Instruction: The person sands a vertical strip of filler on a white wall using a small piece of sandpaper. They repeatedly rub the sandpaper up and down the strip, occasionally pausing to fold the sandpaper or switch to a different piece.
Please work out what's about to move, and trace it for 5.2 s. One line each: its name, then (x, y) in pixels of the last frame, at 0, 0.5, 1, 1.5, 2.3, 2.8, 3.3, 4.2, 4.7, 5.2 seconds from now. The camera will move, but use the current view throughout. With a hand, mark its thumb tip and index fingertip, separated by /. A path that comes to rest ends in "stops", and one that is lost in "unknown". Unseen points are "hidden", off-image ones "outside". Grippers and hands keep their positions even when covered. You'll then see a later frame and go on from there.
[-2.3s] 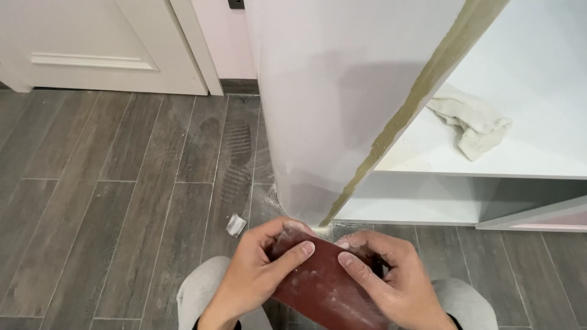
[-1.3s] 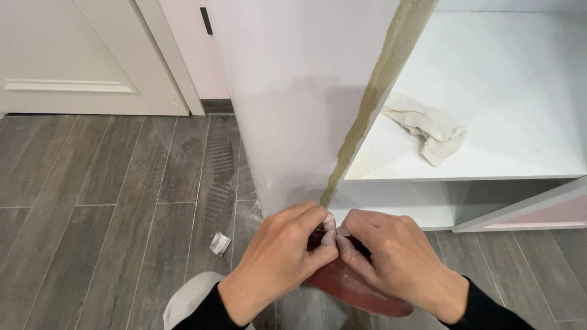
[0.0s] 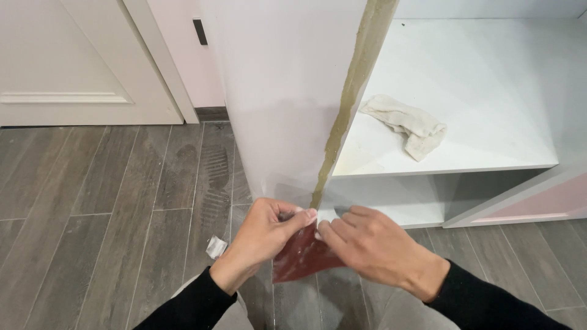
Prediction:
long red sandpaper strip: (307, 257) (451, 192) (531, 14) (497, 111) (523, 110) stops
small red sandpaper piece: hidden (206, 201) (278, 227) (343, 208) (360, 221) (353, 211) (367, 219) (457, 122) outside (519, 105)
left hand: (318, 212)/(316, 236) (197, 159)/(203, 169) (259, 198)/(260, 207) (326, 206)/(324, 204) (356, 208)/(352, 195) (330, 212)/(344, 209) (340, 214)/(342, 202) (452, 83)/(454, 57) outside unknown
right hand: (327, 231)/(332, 234) (483, 86)/(482, 117) outside (448, 149)/(439, 156) (379, 213)/(364, 192) (354, 232)/(347, 221) (368, 209)/(375, 175) (480, 101)/(447, 71) outside (506, 69)/(478, 80)

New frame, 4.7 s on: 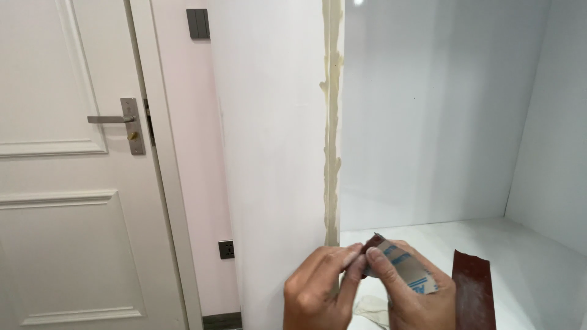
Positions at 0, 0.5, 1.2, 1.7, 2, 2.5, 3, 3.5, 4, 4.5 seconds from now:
small red sandpaper piece: (396, 266) (420, 303) (418, 301) (410, 298) (412, 297) (434, 216) (418, 83) (408, 104) (405, 112) (412, 103)
left hand: (363, 255)/(360, 247) (352, 130)/(330, 56) (337, 215)/(338, 166) (359, 90)/(345, 21) (366, 56)/outside (361, 85)/(354, 6) (359, 119)/(357, 53) (366, 73)/(359, 5) (363, 102)/(353, 41) (357, 126)/(349, 74)
right hand: (374, 250)/(371, 249) (401, 282)/(394, 287) (398, 281)/(390, 278) (390, 282)/(386, 280) (392, 280)/(388, 278) (412, 200)/(407, 196) (396, 76)/(395, 69) (389, 101)/(388, 96) (387, 107)/(385, 104) (390, 97)/(391, 93)

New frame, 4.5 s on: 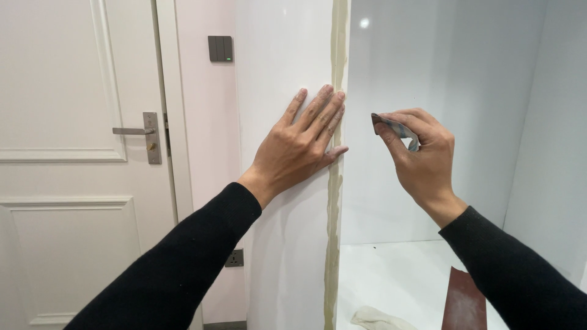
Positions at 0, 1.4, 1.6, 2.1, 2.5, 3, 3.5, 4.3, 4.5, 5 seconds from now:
small red sandpaper piece: (394, 128) (377, 162) (362, 134) (339, 109) (326, 124) (327, 119) (326, 126) (320, 128) (328, 113) (335, 104)
left hand: (349, 146)/(343, 103) (338, 156)/(336, 120) (336, 157)/(333, 124) (323, 191)/(334, 174) (314, 188)/(328, 177) (311, 188)/(326, 177) (313, 191)/(327, 177) (308, 186)/(324, 177) stops
right hand: (377, 123)/(377, 119) (363, 156)/(362, 152) (353, 128)/(352, 125) (325, 111)/(328, 115) (321, 123)/(318, 118) (323, 123)/(319, 119) (324, 135)/(321, 133) (319, 133)/(313, 130) (317, 125)/(315, 122) (323, 122)/(322, 115)

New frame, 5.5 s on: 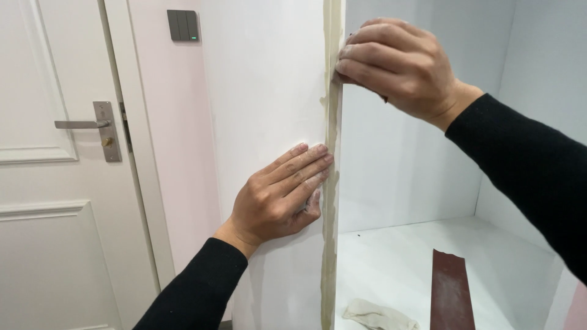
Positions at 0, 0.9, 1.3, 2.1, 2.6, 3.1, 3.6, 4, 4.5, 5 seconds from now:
small red sandpaper piece: (356, 73) (330, 115) (348, 84) (351, 72) (340, 90) (342, 101) (336, 107) (352, 57) (347, 90) (372, 89)
left hand: (311, 182)/(329, 169) (320, 189)/(334, 171) (319, 187)/(333, 170) (320, 189)/(335, 172) (321, 188)/(334, 171) (322, 189)/(335, 172) (321, 188)/(334, 171) (316, 186)/(335, 171) (312, 183)/(332, 171) (327, 189)/(341, 172)
right hand: (332, 89)/(331, 81) (323, 114)/(329, 116) (326, 91)/(333, 91) (324, 91)/(331, 93) (324, 103)/(331, 105) (329, 104)/(334, 106) (320, 110)/(325, 112) (325, 71)/(329, 68) (327, 92)/(325, 89) (354, 81)/(347, 83)

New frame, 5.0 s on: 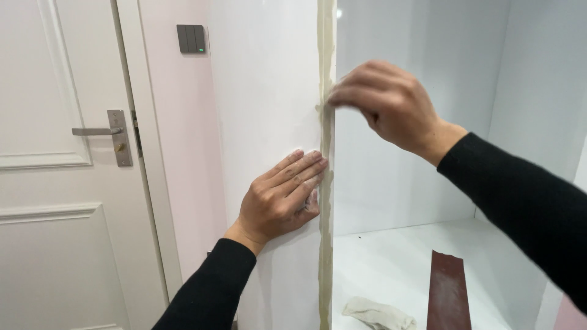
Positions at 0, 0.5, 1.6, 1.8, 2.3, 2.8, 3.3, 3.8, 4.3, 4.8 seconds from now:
small red sandpaper piece: (352, 103) (360, 176) (311, 117) (302, 114) (301, 126) (311, 119) (299, 99) (304, 114) (309, 128) (314, 124)
left hand: (316, 188)/(328, 173) (356, 190)/(325, 164) (324, 129)/(316, 116) (315, 127)/(312, 119) (314, 136)/(309, 118) (318, 134)/(317, 122) (302, 124)/(309, 104) (306, 121)/(311, 105) (308, 126)/(316, 115) (313, 118)/(317, 110)
right hand: (337, 96)/(331, 98) (339, 156)/(335, 155) (298, 195)/(329, 165) (299, 194)/(329, 165) (299, 195)/(328, 167) (300, 193)/(326, 167) (300, 195)/(323, 170) (301, 195)/(322, 170) stops

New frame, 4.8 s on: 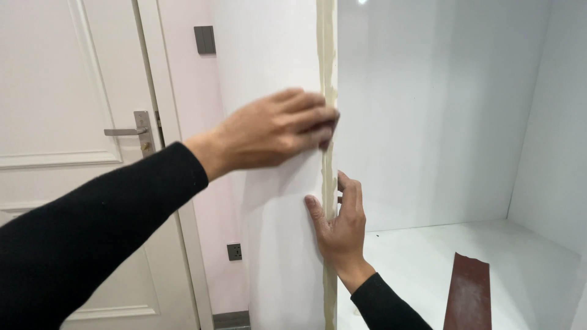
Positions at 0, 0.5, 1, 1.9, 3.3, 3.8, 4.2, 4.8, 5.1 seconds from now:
small red sandpaper piece: (325, 130) (328, 114) (324, 97) (324, 143) (310, 105) (318, 107) (323, 148) (309, 97) (318, 125)
left hand: (324, 125)/(328, 117) (328, 121)/(329, 112) (323, 108)/(324, 99) (319, 135)/(323, 126) (316, 135)/(323, 123) (323, 141)/(330, 131) (323, 149)/(331, 140) (318, 125)/(320, 116) (321, 150)/(326, 140)

